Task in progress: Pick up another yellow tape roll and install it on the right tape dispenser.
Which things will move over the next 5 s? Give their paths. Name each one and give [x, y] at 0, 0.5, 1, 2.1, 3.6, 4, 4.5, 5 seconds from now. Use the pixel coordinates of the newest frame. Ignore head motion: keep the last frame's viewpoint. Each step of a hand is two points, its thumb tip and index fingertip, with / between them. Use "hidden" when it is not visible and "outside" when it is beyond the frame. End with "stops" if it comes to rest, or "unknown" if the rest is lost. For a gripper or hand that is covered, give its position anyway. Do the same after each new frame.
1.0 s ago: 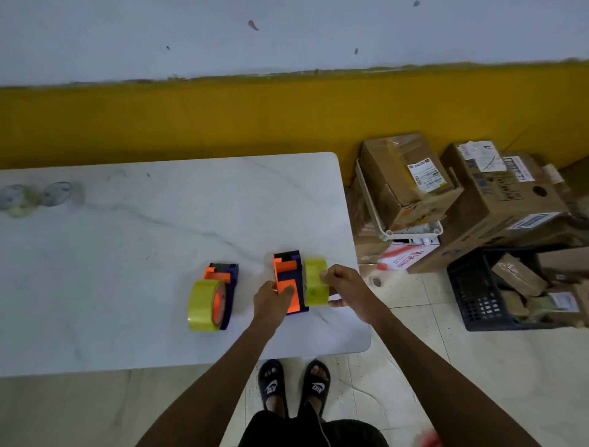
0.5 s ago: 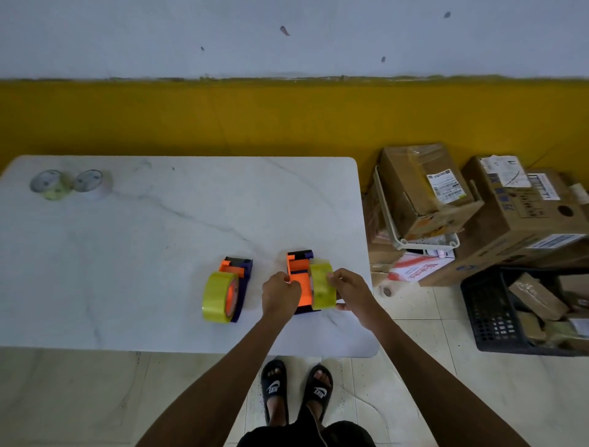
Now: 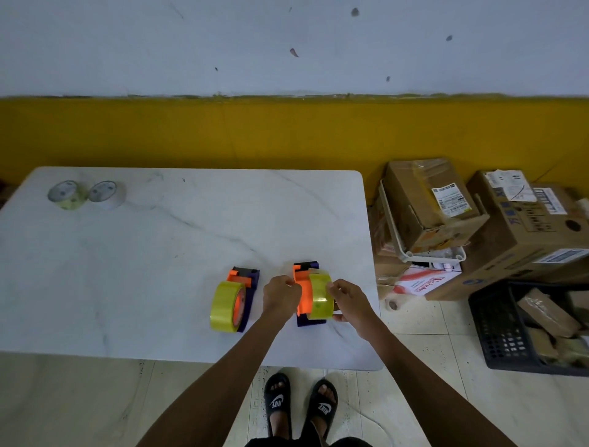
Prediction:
yellow tape roll: [320, 295] [304, 300] [303, 299] [295, 296] [299, 291] [295, 295] [291, 295] [288, 289]
left hand: [294, 289]/[301, 289] [291, 289]/[295, 291] [292, 285]/[291, 283] [309, 304]/[285, 297] [314, 294]/[292, 289] [310, 301]/[286, 293] [302, 301]/[281, 298] [301, 290]/[283, 290]
right hand: [328, 284]/[328, 297] [313, 288]/[316, 307] [305, 267]/[310, 274] [302, 276]/[312, 276] [331, 262]/[328, 262] [342, 264]/[332, 262] [328, 264]/[330, 268] [316, 276]/[308, 274]

